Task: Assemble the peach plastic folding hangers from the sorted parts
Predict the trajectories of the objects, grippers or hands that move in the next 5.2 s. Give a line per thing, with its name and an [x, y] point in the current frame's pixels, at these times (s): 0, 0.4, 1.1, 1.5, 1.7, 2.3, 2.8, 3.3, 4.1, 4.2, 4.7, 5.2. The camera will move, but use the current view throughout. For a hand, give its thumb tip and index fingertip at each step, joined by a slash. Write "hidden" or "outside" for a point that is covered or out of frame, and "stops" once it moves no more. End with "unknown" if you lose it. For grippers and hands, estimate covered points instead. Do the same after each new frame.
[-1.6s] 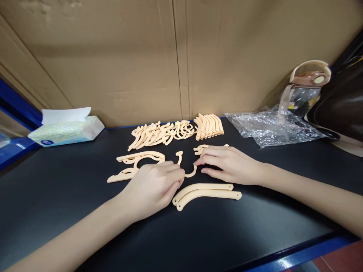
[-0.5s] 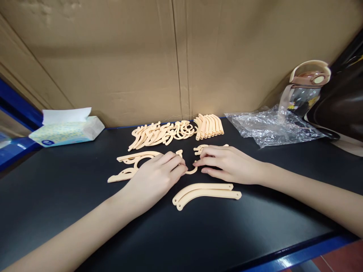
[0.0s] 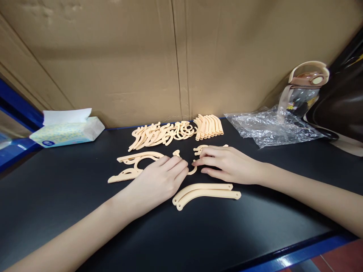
peach plastic hanger hook: [189, 173] [191, 174] [196, 178] [202, 179] [206, 179] [206, 179] [210, 175] [208, 169] [208, 163] [208, 161] [209, 151] [208, 155]
left hand: [178, 174]/[182, 172] [179, 175]/[185, 171] [188, 177]/[192, 172] [187, 175]/[193, 168] [191, 178]/[194, 168] [189, 177]/[188, 171] [192, 183]/[193, 172] [191, 180]/[188, 172] [191, 180]/[186, 175] [191, 180]/[187, 175] [194, 191]/[188, 179] [191, 182]/[187, 182]
right hand: [203, 170]/[195, 167] [204, 167]/[192, 168] [203, 162]/[198, 166] [204, 157]/[202, 165] [205, 156]/[203, 164] [203, 158]/[196, 155] [204, 153]/[198, 153] [204, 167]/[192, 151] [204, 170]/[203, 173] [204, 169]/[206, 170] [204, 152]/[210, 157] [205, 151]/[210, 157]

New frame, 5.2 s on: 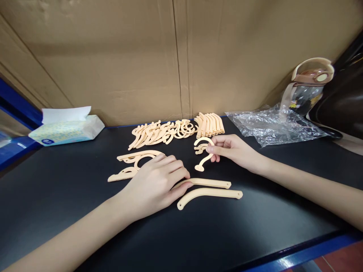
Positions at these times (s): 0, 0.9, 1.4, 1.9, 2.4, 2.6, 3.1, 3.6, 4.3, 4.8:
peach plastic hanger arm: [201, 181] [199, 178] [200, 179] [199, 179] [195, 178] [195, 177] [195, 177] [197, 181] [195, 177] [199, 175]
left hand: [192, 182]/[188, 181] [187, 177]/[184, 180] [188, 179]/[185, 180] [188, 179]/[185, 180] [187, 180]/[186, 180] [185, 179]/[185, 179] [184, 180]/[185, 179] [188, 183]/[185, 183] [192, 186]/[183, 179] [190, 180]/[189, 177]
right hand: [206, 149]/[211, 156] [205, 152]/[210, 159] [203, 155]/[207, 161] [203, 154]/[206, 160] [205, 152]/[205, 156] [205, 151]/[204, 155] [206, 148]/[203, 152] [209, 143]/[208, 150] [207, 144]/[206, 150] [207, 144]/[204, 148]

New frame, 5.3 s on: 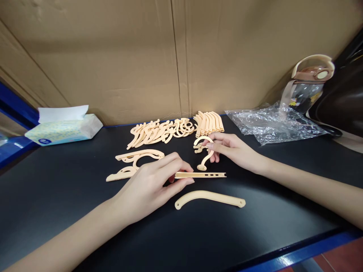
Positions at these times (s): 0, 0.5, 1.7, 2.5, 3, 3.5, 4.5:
peach plastic hanger arm: [200, 175] [196, 174] [199, 174] [178, 172] [169, 176] [167, 172] [182, 170]
left hand: [189, 180]/[190, 175] [184, 176]/[187, 172] [183, 177]/[192, 171] [176, 174]/[181, 181] [173, 180]/[171, 190] [180, 155]/[183, 163] [192, 166]/[194, 173]
right hand: [205, 145]/[204, 150] [203, 150]/[201, 153] [202, 156]/[201, 162] [202, 154]/[201, 160] [203, 152]/[203, 162] [203, 154]/[202, 162] [205, 161]/[199, 160]

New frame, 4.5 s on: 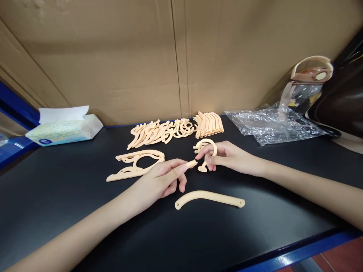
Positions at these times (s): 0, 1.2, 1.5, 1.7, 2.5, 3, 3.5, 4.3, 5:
peach plastic hanger arm: [181, 169] [177, 178] [179, 179] [180, 179] [184, 178] [187, 180] [189, 179] [189, 179] [192, 181]
left hand: [192, 166]/[194, 172] [195, 178]/[185, 181] [193, 180]/[186, 182] [192, 180]/[183, 185] [191, 181]/[184, 186] [193, 183]/[188, 185] [192, 182]/[187, 184] [192, 183]/[184, 185] [194, 185]/[184, 187]
right hand: [205, 160]/[199, 160] [203, 159]/[200, 159] [205, 159]/[201, 158] [206, 163]/[200, 159] [206, 159]/[197, 148] [207, 161]/[196, 149] [204, 159]/[201, 151] [204, 160]/[201, 151] [201, 163]/[201, 154]

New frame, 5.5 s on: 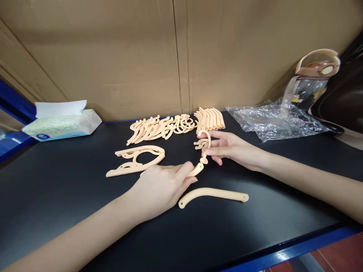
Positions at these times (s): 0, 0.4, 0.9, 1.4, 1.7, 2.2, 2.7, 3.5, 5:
peach plastic hanger hook: [208, 147] [208, 147] [207, 149] [208, 149] [209, 148] [210, 149] [208, 151] [209, 150] [189, 155]
peach plastic hanger arm: [189, 175] [188, 174] [189, 174] [191, 175] [191, 175] [191, 174] [189, 174] [187, 174] [158, 205]
left hand: [193, 177]/[184, 180] [192, 176]/[184, 180] [193, 177]/[185, 179] [194, 178]/[185, 179] [194, 177]/[184, 181] [193, 176]/[182, 182] [192, 177]/[182, 183] [191, 175]/[185, 180] [193, 170]/[188, 174]
right hand: [205, 153]/[196, 138] [206, 153]/[197, 139] [206, 155]/[196, 141] [205, 157]/[196, 141] [206, 157]/[197, 141] [205, 156]/[199, 142] [204, 156]/[201, 147] [203, 159]/[211, 155] [202, 201]/[203, 197]

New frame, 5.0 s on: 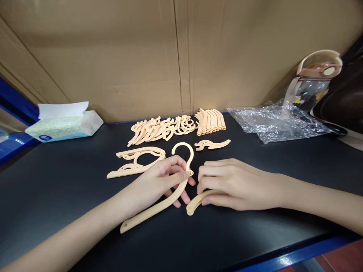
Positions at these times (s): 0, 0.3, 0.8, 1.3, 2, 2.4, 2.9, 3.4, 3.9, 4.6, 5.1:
peach plastic hanger hook: [190, 157] [189, 158] [190, 158] [191, 158] [190, 159] [194, 159] [193, 157] [194, 157] [194, 158] [198, 163] [198, 162]
peach plastic hanger arm: [208, 193] [218, 197] [221, 193] [216, 173] [218, 176] [218, 177] [216, 178] [218, 179] [219, 179] [217, 181] [218, 183]
left hand: [194, 172]/[188, 176] [193, 172]/[189, 174] [193, 173]/[192, 169] [194, 173]/[194, 167] [194, 169]/[193, 179] [195, 171]/[201, 174] [195, 170]/[203, 176] [195, 171]/[204, 176] [195, 172]/[203, 184] [198, 177]/[202, 192] [201, 177]/[200, 192]
right hand: [203, 205]/[204, 200] [204, 188]/[204, 193] [230, 239]/[210, 205] [207, 192]/[212, 182] [207, 188]/[216, 179] [207, 189]/[215, 181] [206, 182]/[213, 179] [207, 185]/[215, 182] [205, 188]/[216, 183] [205, 186]/[214, 183] [204, 191]/[206, 185]

